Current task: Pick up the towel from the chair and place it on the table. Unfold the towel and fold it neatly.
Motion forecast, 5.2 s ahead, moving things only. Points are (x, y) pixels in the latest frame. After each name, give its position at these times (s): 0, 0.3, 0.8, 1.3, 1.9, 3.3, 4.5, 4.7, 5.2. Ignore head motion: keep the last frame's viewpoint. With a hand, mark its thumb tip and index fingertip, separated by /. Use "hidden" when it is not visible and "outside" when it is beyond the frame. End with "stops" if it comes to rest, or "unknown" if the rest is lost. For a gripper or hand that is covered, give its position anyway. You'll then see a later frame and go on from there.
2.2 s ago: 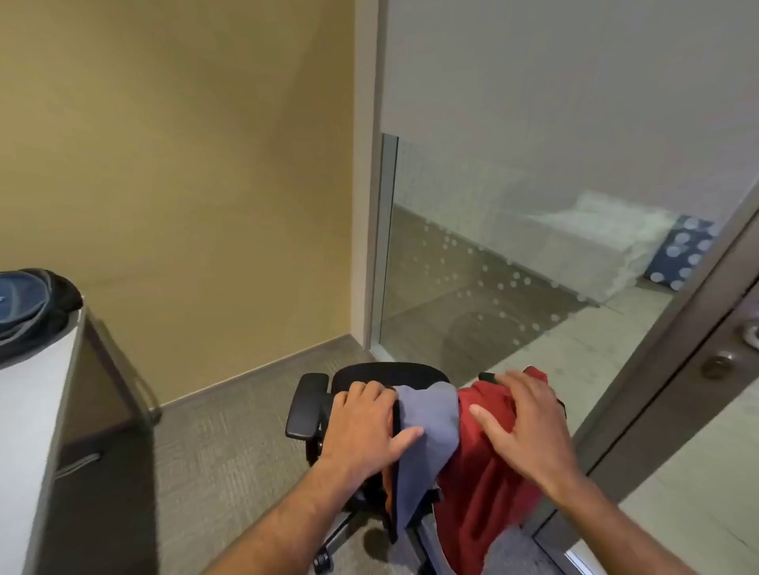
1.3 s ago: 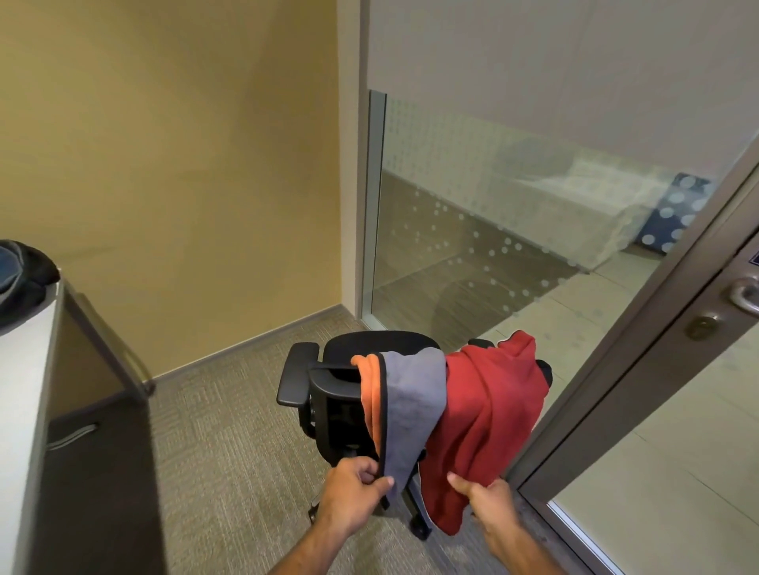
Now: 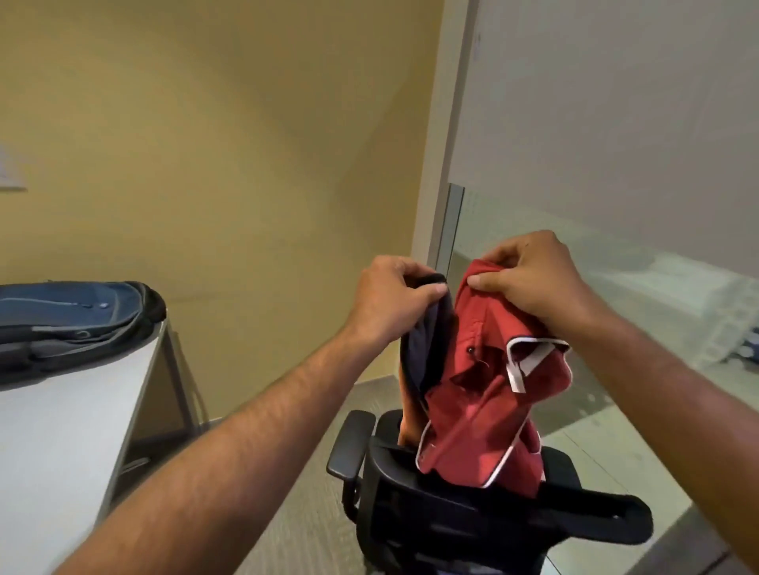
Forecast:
orange and gray towel: (422, 356) (334, 297) outside outside outside outside outside outside outside
red shirt: (489, 385) (392, 300) (95, 237) outside outside outside stops
left hand: (443, 287)/(441, 280) (361, 191)/(359, 186) outside outside outside outside unknown
right hand: (467, 285)/(471, 269) (367, 190)/(373, 175) outside outside outside outside outside outside outside

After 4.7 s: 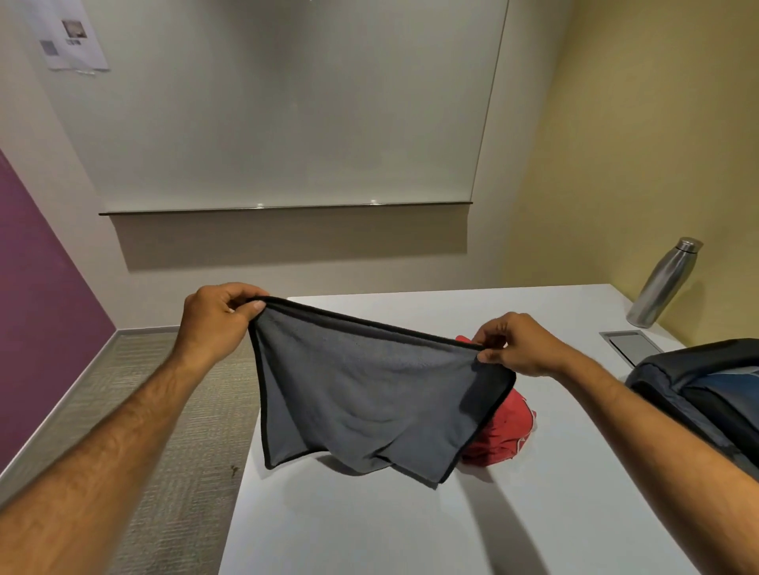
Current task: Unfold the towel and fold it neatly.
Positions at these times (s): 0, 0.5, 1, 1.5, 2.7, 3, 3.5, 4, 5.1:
orange and gray towel: (370, 391) (361, 356) (356, 490) (362, 539) (365, 501) (357, 500) (353, 497) (352, 508) (350, 510)
left hand: (259, 301)/(267, 291) (220, 299)/(226, 285) (233, 553)/(244, 555) outside (300, 451)/(297, 455) (282, 448)/(285, 454) (290, 431)/(287, 424) (320, 556)/(289, 480) (307, 568)/(276, 471)
right hand: (476, 354)/(472, 350) (484, 308)/(479, 303) (483, 539)/(474, 541) outside (436, 454)/(437, 457) (434, 443)/(435, 445) (423, 432)/(419, 425) (385, 546)/(405, 503) (429, 443)/(434, 429)

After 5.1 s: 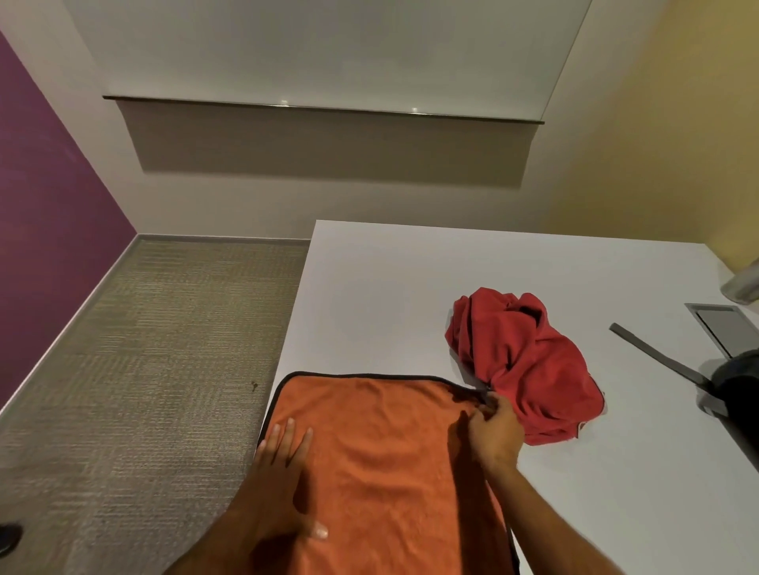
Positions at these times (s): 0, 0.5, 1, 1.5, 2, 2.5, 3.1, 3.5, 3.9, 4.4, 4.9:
orange and gray towel: (382, 477) (383, 486) (382, 494) (378, 497) (376, 496) (378, 501) (387, 420) (393, 368) (389, 495) (396, 515) (376, 501)
left hand: (332, 536)/(300, 423) (335, 534)/(295, 423) (326, 502)/(309, 427) (282, 508)/(282, 481) (277, 497)/(272, 488) (266, 489)/(254, 497) (259, 377)/(259, 373) (242, 360)/(246, 348) (255, 545)/(257, 558) (299, 547)/(294, 544) (483, 490)/(459, 466)
right hand: (476, 415)/(482, 399) (452, 511)/(482, 459) (467, 506)/(469, 476) (495, 531)/(487, 506) (492, 538)/(488, 517) (509, 511)/(500, 509) (530, 403)/(520, 395) (558, 375)/(542, 365) (546, 560)/(523, 546) (511, 535)/(533, 527) (511, 543)/(517, 541)

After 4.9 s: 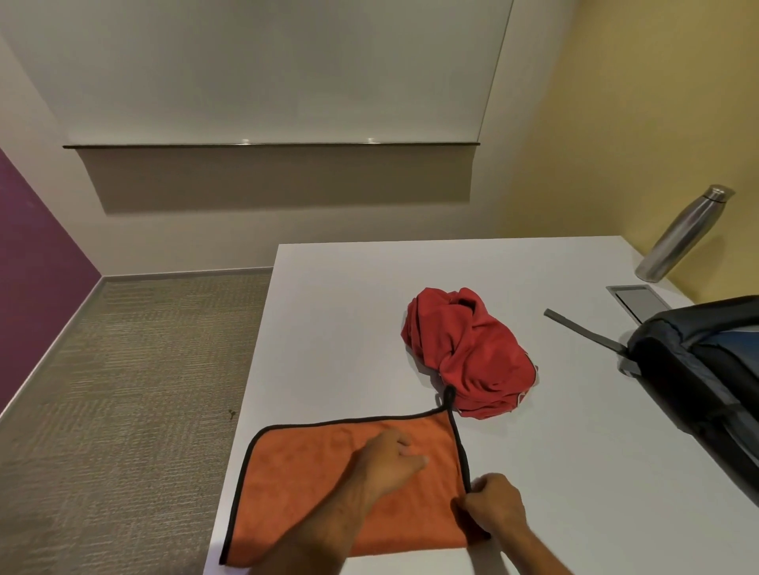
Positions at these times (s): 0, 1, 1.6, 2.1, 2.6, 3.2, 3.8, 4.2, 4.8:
orange and gray towel: (344, 484) (321, 480) (299, 481) (301, 480) (296, 491) (296, 490) (312, 443) (308, 454) (313, 460)
left hand: (432, 455)/(414, 441) (341, 423)/(337, 420) (266, 453)/(260, 446) (262, 457)/(250, 438) (261, 484)/(235, 483) (264, 485)/(258, 482) (291, 433)/(287, 421) (282, 471)/(263, 452) (247, 481)/(255, 460)
right hand: (463, 502)/(469, 499) (336, 509)/(343, 487) (247, 539)/(254, 516) (269, 515)/(270, 501) (327, 489)/(351, 472) (334, 492)/(339, 484) (369, 423)/(361, 425) (352, 476)/(364, 471) (369, 515)/(351, 492)

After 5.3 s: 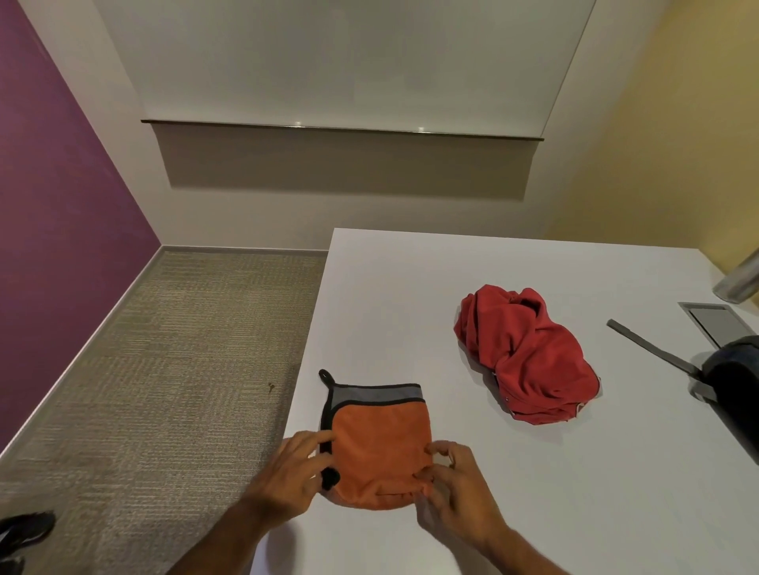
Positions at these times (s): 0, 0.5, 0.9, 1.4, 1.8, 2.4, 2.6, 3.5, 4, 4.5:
orange and gray towel: (377, 445) (384, 448) (377, 445) (380, 445) (377, 449) (379, 456) (386, 472) (440, 473) (644, 486) outside
left hand: (316, 477)/(339, 468) (338, 429)/(335, 432) (333, 422)/(328, 420) (384, 500)/(358, 442) (384, 490)/(349, 451) (355, 447)/(315, 428) (371, 439)/(333, 406) (440, 461)/(416, 421) (608, 475)/(582, 430) outside/(714, 456)
right hand: (422, 484)/(415, 480) (435, 437)/(436, 442) (429, 424)/(431, 423) (382, 497)/(396, 440) (381, 488)/(393, 436) (389, 464)/(399, 443) (387, 476)/(415, 471) (439, 479)/(433, 460) (625, 497)/(608, 458) outside

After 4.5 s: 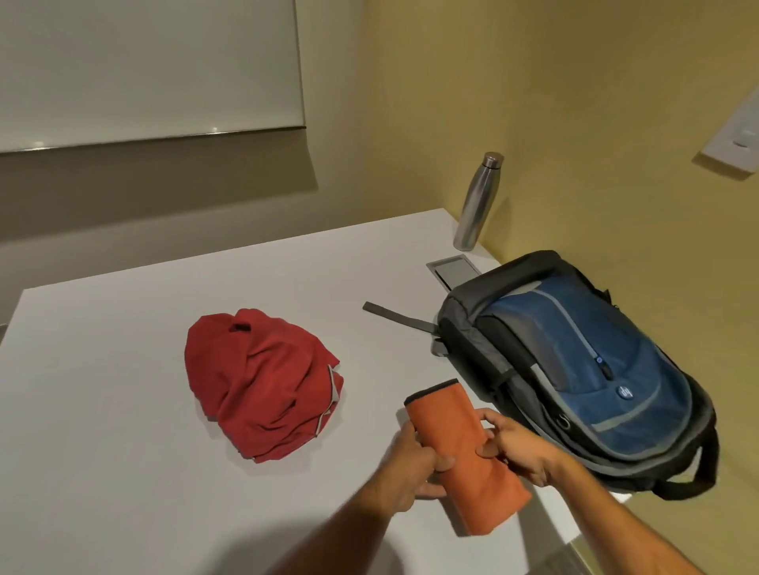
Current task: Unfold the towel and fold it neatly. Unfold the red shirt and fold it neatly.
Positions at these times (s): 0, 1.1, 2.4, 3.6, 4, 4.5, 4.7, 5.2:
orange and gray towel: (465, 458) (467, 427) (164, 423) stops
red shirt: (263, 382) (263, 382) (252, 396) (222, 416) (205, 346) (203, 353) (205, 361) (205, 364)
left hand: (459, 464)/(430, 419) (427, 458)/(417, 411) (213, 430)/(218, 417) (124, 398)/(123, 398) (81, 294)/(92, 289) (101, 350)/(95, 311) (86, 340)/(93, 327) (118, 319)/(121, 315)
right hand: (481, 458)/(463, 427) (456, 439)/(460, 423) (226, 496)/(230, 507) (295, 340)/(291, 336) (278, 233)/(272, 229) (274, 229)/(257, 229) (286, 251)/(275, 250) (305, 262)/(291, 263)

